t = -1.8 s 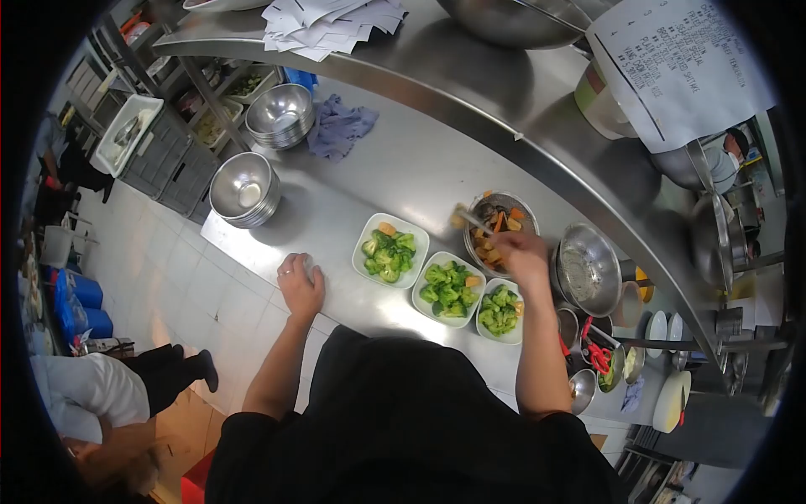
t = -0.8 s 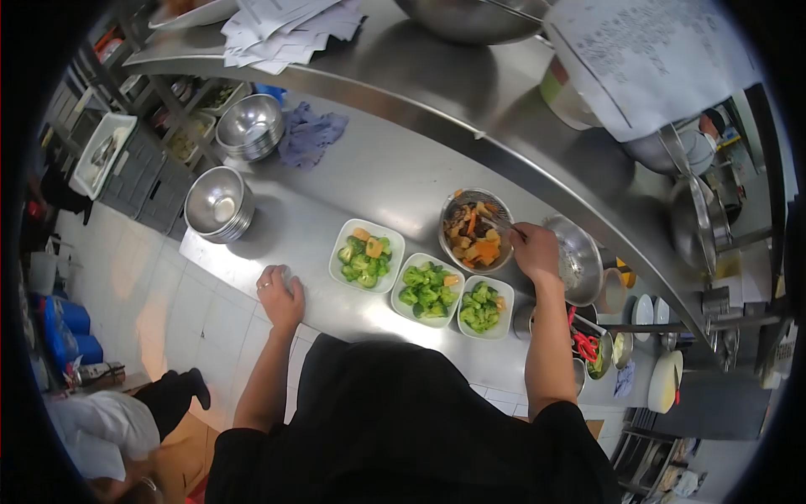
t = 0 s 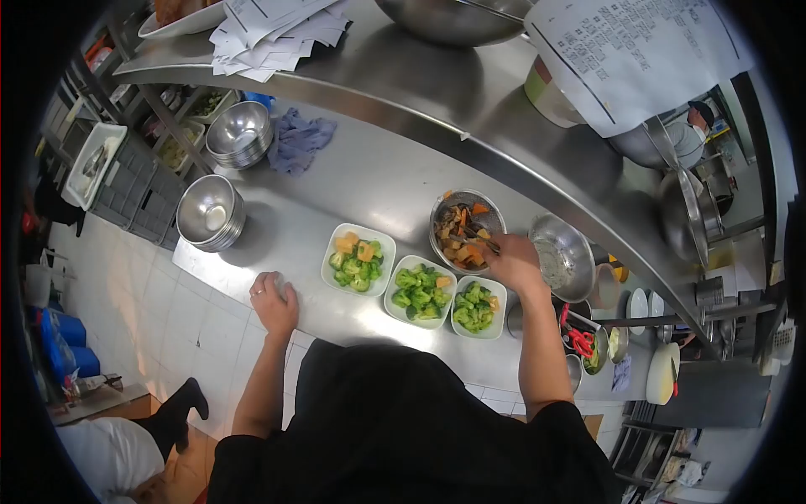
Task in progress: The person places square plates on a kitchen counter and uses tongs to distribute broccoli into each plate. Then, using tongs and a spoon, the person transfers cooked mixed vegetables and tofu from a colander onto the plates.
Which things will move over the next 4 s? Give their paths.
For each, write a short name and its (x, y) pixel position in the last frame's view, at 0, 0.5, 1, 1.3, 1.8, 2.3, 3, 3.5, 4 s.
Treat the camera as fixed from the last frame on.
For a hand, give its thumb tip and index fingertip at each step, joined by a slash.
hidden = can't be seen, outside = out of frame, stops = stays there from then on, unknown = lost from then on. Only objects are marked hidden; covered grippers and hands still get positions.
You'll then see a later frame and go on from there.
metal tongs: (481, 241) (454, 233) (403, 256) (480, 243) (465, 239) (398, 257) (476, 222) (440, 277) (493, 243)
fried tofu piece: hidden (429, 222) (358, 260) stops
right hand: (478, 244)/(489, 243) (462, 242)/(467, 241) (415, 263)/(421, 257) (479, 246)/(487, 244) (472, 243)/(475, 246) (408, 255)/(414, 255) (481, 222)/(485, 224) (448, 284)/(453, 285) (503, 240)/(509, 244)

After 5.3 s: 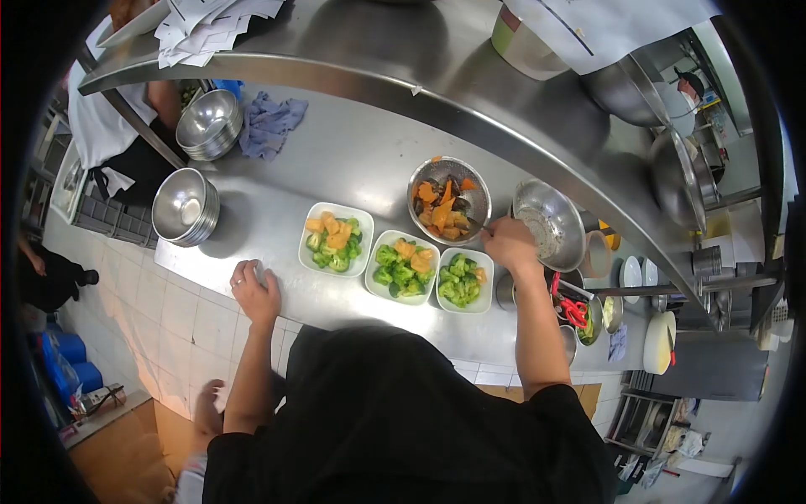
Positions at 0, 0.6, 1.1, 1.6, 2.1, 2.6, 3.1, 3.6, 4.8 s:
metal tongs: (475, 224) (450, 262) (469, 230) (444, 250) (466, 220) (505, 269) (492, 244) (484, 248) (450, 220)
fried tofu piece: hidden hidden hidden hidden (454, 219) (490, 257) (477, 268) (477, 268) hidden
fried tofu piece: hidden hidden hidden hidden hidden hidden hidden (464, 239) (446, 272)
right hand: (486, 229)/(494, 232) (459, 261)/(464, 261) (480, 237)/(486, 236) (459, 255)/(465, 256) (475, 223)/(481, 221) (516, 279)/(516, 283) (500, 248)/(507, 251) (498, 251)/(503, 254) (464, 223)/(465, 232)

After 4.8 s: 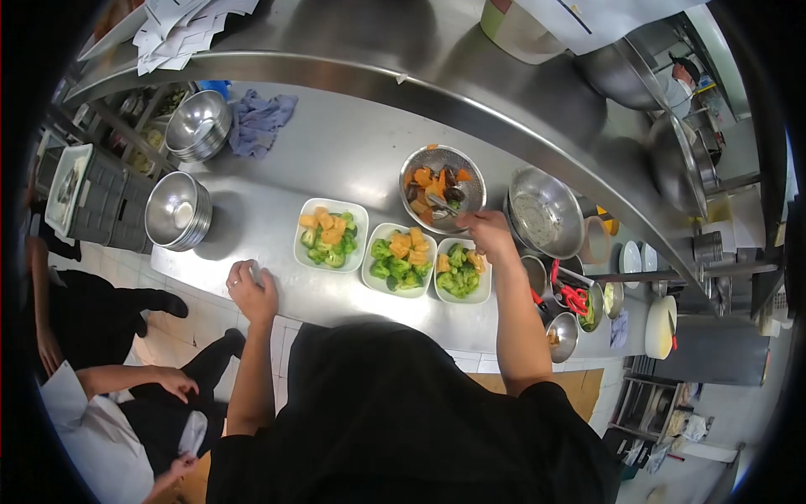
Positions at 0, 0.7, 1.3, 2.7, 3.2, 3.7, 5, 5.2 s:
metal tongs: (446, 210) (473, 231) (460, 218) (488, 262) (487, 233) (441, 209) (435, 204) (436, 200)
right hand: (460, 213)/(461, 222) (484, 238)/(492, 240) (467, 227)/(474, 224) (505, 267)/(508, 266) (497, 245)/(502, 241) (451, 209)/(459, 205) (444, 205)/(456, 203) (453, 209)/(463, 208)

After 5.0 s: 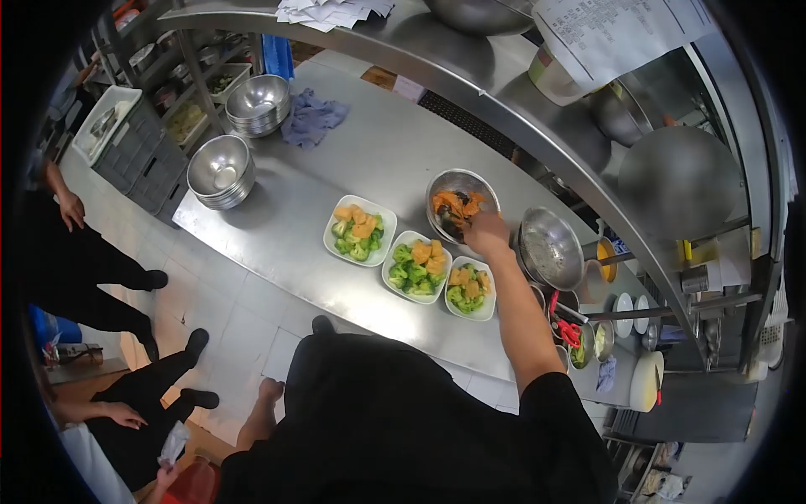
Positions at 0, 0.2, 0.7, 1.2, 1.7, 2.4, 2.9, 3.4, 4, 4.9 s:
metal tongs: (458, 220) (462, 214) (458, 246) (479, 220) (478, 232) (497, 251) (486, 232) (508, 242) (494, 288) (491, 254)
left hand: (285, 376)/(278, 378) (281, 357)/(273, 356) (283, 336)/(273, 331) (313, 353)/(301, 351) (311, 359)/(297, 355) (310, 346)/(298, 341) (307, 351)/(295, 347) (312, 338)/(299, 334) (306, 366)/(296, 360) (311, 357)/(298, 353)
right hand: (466, 222)/(476, 223) (476, 224)/(483, 226) (463, 251)/(471, 250) (488, 219)/(492, 217) (491, 231)/(495, 230) (510, 259)/(514, 258) (502, 235)/(504, 236) (513, 248)/(516, 246) (510, 284)/(511, 282) (506, 260)/(508, 263)

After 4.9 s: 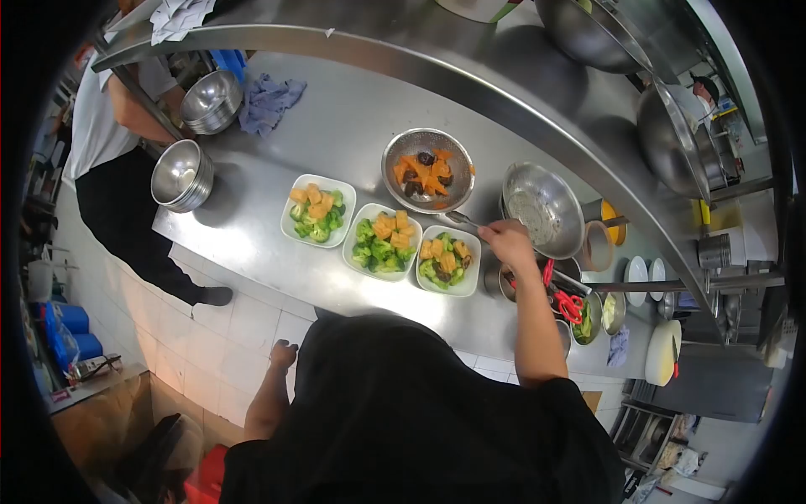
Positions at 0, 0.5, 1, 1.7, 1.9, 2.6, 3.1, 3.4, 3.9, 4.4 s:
metal tongs: (463, 222) (487, 236) (428, 190) (452, 197) (418, 190) (428, 181) (400, 228) (433, 189) (419, 199) (454, 169)
left hand: (297, 342)/(287, 338) (302, 321)/(293, 316) (296, 337)/(286, 334) (298, 316)/(288, 310) (296, 325)/(286, 321) (294, 335)/(284, 332) (296, 353)/(286, 351) (294, 341)/(284, 338) (295, 347)/(286, 344) (294, 331)/(285, 328)
right hand: (481, 228)/(486, 231) (491, 244)/(498, 242) (452, 193)/(457, 194) (459, 204)/(469, 202) (429, 192)/(441, 191) (435, 188)/(445, 186) (418, 229)/(421, 225) (439, 191)/(448, 189) (432, 195)/(438, 197) (460, 174)/(472, 175)

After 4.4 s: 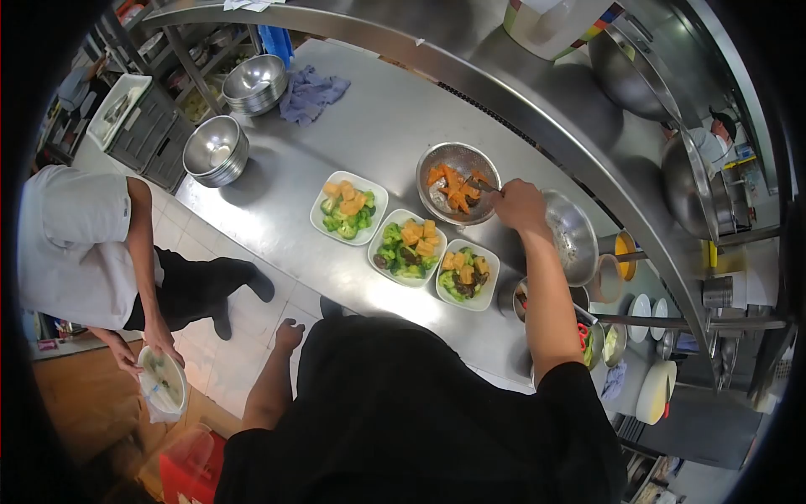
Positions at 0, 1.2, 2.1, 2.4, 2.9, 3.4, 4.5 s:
metal tongs: (487, 188) (413, 251) (360, 220) (424, 195) (463, 192) (463, 195) (469, 185)
right hand: (493, 193)/(503, 195) (429, 251)/(440, 250) (372, 222)/(382, 221) (424, 203)/(436, 203) (469, 196)/(482, 198) (468, 193)/(479, 194) (479, 186)/(491, 188)

